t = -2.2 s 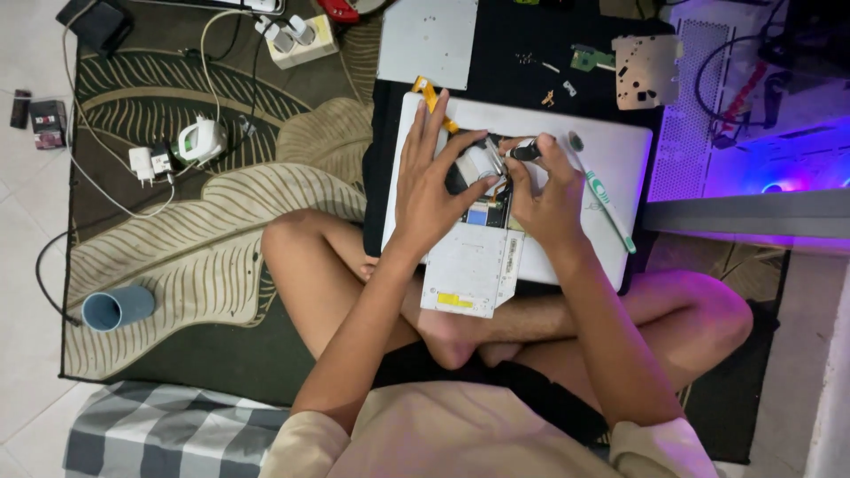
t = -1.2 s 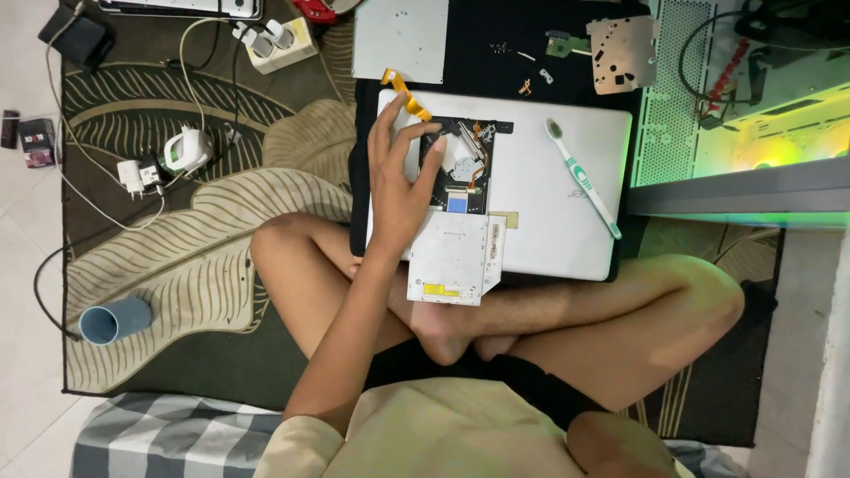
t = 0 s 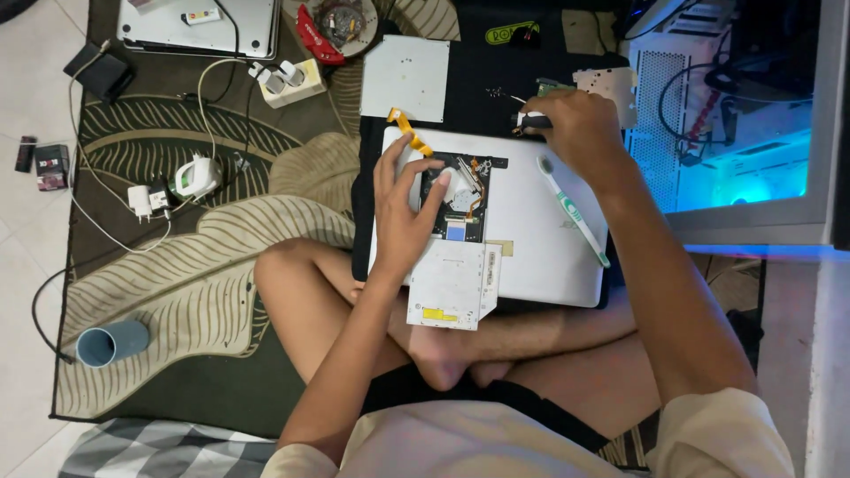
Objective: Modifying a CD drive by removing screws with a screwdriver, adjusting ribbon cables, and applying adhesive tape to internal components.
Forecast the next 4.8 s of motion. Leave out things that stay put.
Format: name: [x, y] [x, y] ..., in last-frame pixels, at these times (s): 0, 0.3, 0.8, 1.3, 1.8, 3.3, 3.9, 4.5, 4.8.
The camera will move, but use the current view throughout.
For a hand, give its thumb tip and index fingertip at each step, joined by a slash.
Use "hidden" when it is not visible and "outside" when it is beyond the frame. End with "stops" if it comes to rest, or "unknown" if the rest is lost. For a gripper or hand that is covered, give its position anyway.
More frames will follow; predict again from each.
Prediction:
black and white screwdriver: [534, 121] [535, 125] [536, 123] [541, 126] [537, 130] [518, 270] [516, 344] [521, 259] [504, 268]
small motor part with copper ribbon: hidden hidden hidden hidden hidden [493, 224] [486, 303] [497, 245] [495, 241]
left hand: [448, 177]/[442, 166] [445, 178]/[442, 167] [442, 178]/[442, 168] [440, 178]/[442, 168] [440, 178]/[442, 167] [437, 206]/[460, 219] [480, 297]/[494, 297] [476, 234]/[479, 216] [485, 201]/[483, 193]
right hand: [532, 124]/[524, 116] [532, 122]/[529, 119] [527, 138]/[527, 112] [538, 138]/[531, 118] [549, 134]/[529, 120] [514, 229]/[507, 220] [501, 364]/[498, 289] [520, 241]/[509, 236] [499, 239]/[497, 233]

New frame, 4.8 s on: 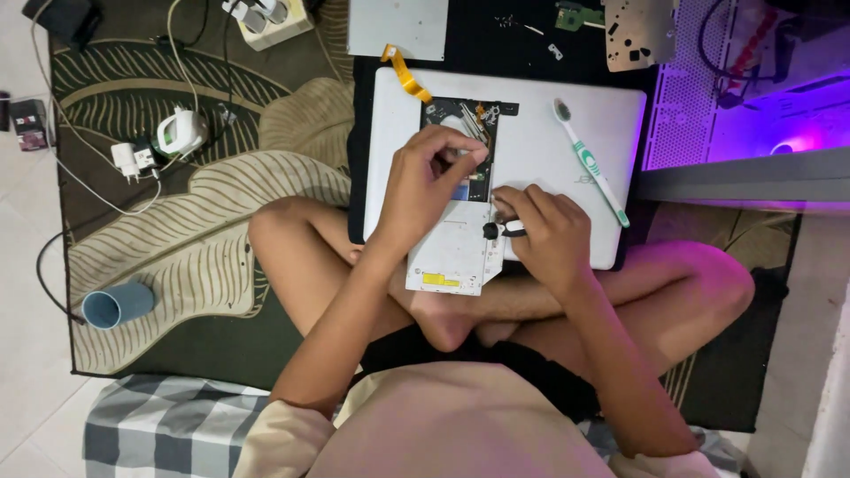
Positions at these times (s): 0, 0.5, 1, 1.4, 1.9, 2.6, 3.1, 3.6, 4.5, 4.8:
black and white screwdriver: [506, 230] [505, 226] [504, 227] [504, 227] [505, 225] [512, 225] [512, 180] [496, 163] [493, 156] [492, 156]
small motor part with copper ribbon: [495, 200] [496, 197] [492, 197] [493, 197] [492, 197] [494, 196] [471, 170] [465, 176] stops
left hand: [484, 155]/[483, 146] [481, 159]/[483, 144] [480, 163]/[481, 138] [478, 167]/[483, 137] [480, 170]/[485, 139] [472, 162]/[472, 149] [468, 182]/[468, 159] [468, 183]/[449, 172] stops
right hand: [501, 198]/[499, 191] [501, 198]/[500, 192] [501, 198]/[499, 194] [502, 199]/[499, 195] [501, 200]/[500, 197] [511, 200]/[501, 191] [526, 186]/[487, 164] [492, 172]/[475, 153] [494, 168]/[486, 148] [495, 168]/[485, 150]

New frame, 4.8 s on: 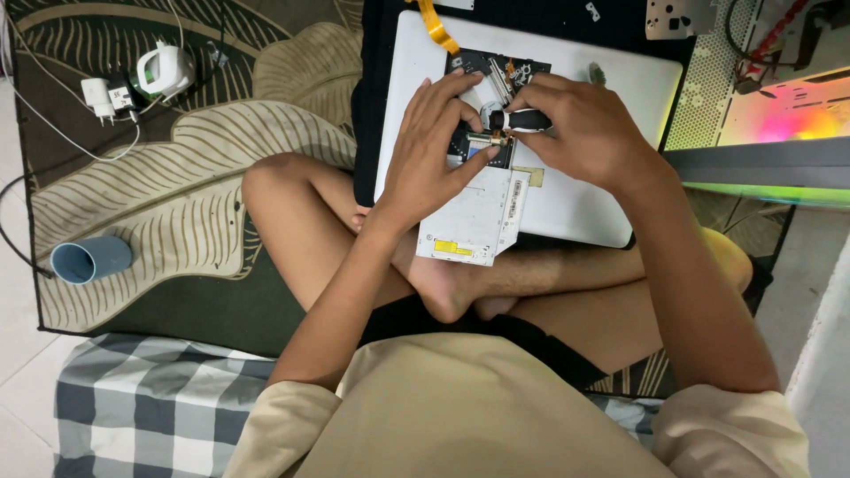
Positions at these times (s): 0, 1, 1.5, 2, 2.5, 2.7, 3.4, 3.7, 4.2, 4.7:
black and white screwdriver: [521, 119] [527, 108] [516, 119] [515, 120] [515, 114] [516, 114] [555, 120] [530, 196] [514, 195] [508, 191]
left hand: [497, 146]/[477, 133] [497, 148]/[486, 137] [500, 150]/[503, 142] [500, 150]/[506, 144] [499, 148]/[475, 141] [499, 149]/[473, 143] [502, 148]/[499, 129] [499, 145]/[508, 130] stops
right hand: [523, 133]/[513, 113] [517, 125]/[516, 101] [520, 130]/[508, 111] [525, 128]/[506, 114] [510, 132]/[510, 109] [509, 133]/[509, 110] [532, 135]/[539, 115] [537, 201]/[511, 156] [530, 202]/[508, 149] [525, 195]/[508, 147]

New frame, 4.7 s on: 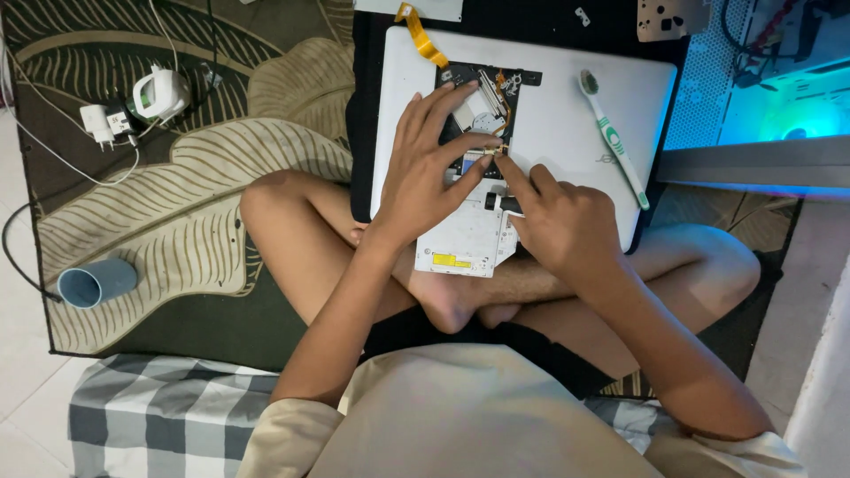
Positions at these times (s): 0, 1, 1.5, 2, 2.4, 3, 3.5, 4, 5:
black and white screwdriver: [505, 203] [688, 56] outside outside [610, 86] [568, 126] [572, 125] [566, 130] [586, 139]
left hand: [488, 156]/[499, 144] [491, 154]/[500, 143] [473, 134]/[471, 131] [470, 136]/[467, 131] [479, 146]/[476, 132] [494, 160]/[492, 145] [491, 158]/[483, 158] [487, 161]/[477, 162] [491, 160]/[489, 137]
right hand: [523, 206]/[503, 159] [679, 44]/[662, 47] outside outside [591, 90]/[592, 73] [559, 134]/[609, 84] [561, 135]/[615, 87] [551, 140]/[609, 91] [562, 148]/[641, 112]

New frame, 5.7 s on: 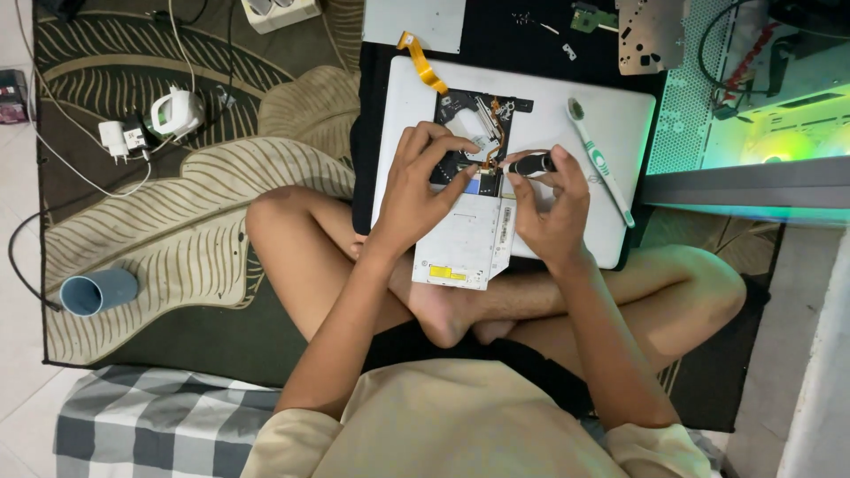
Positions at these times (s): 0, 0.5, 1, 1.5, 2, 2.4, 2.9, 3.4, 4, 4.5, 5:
black and white screwdriver: [529, 165] [510, 162] [514, 162] [522, 157] [526, 163] [517, 163] [515, 162] [525, 160] [588, 165] [606, 45] [581, 68]
left hand: [473, 168]/[477, 152] [472, 169]/[476, 155] [473, 169]/[477, 156] [475, 169]/[478, 158] [473, 168]/[477, 157] [474, 169]/[477, 158] [473, 169]/[477, 158] [473, 169]/[477, 158] [465, 161]/[479, 162] [451, 149]/[457, 147] [434, 137]/[442, 139]
right hand: [529, 179]/[568, 149] [510, 173]/[526, 137] [517, 175]/[539, 142] [511, 175]/[542, 135] [514, 177]/[554, 141] [517, 177]/[544, 142] [515, 175]/[544, 141] [518, 174]/[560, 138] [568, 171]/[643, 131] [621, 69]/[614, 36] [617, 79]/[592, 50]

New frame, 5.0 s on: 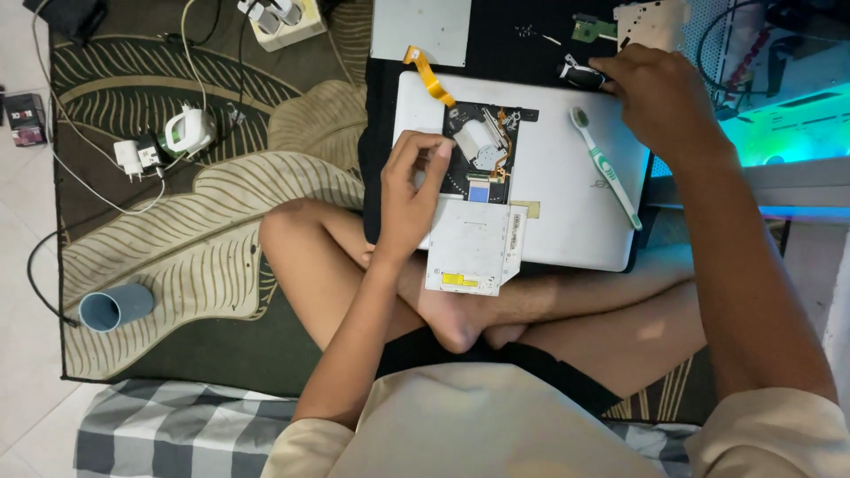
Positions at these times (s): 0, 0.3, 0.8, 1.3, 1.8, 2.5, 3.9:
green and white toothbrush: [604, 169] [599, 152] [523, 201] [516, 152] [519, 147] [561, 140] [522, 211]
left hand: [445, 148]/[453, 149] [447, 156]/[438, 150] [468, 205]/[438, 151] [469, 208]/[439, 151] [469, 209]/[441, 153] [469, 206]/[453, 153] [473, 217]/[450, 149]
right hand: [620, 85]/[594, 57] [600, 156]/[626, 161] [552, 209]/[539, 192] [539, 161]/[530, 159] [539, 159]/[526, 149] [594, 149]/[578, 141] [549, 207]/[531, 207]

